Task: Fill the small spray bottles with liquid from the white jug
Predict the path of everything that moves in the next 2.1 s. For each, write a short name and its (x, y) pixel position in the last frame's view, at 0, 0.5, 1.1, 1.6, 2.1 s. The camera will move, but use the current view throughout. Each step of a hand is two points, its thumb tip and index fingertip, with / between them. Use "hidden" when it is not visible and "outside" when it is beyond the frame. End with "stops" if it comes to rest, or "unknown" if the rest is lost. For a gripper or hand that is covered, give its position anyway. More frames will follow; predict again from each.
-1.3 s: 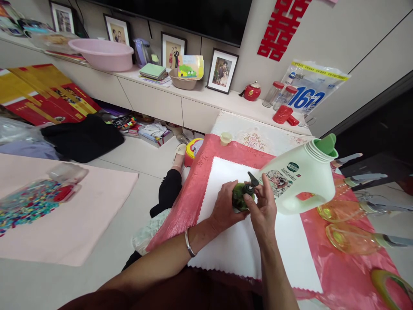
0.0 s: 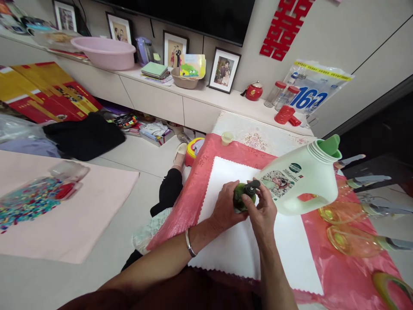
black pump spray head with tube: (252, 189) (252, 189) (254, 190) (288, 189) hidden
right hand: (244, 194)/(254, 181) (245, 193)/(248, 183) (246, 193)/(248, 184) (273, 193)/(278, 180) unknown

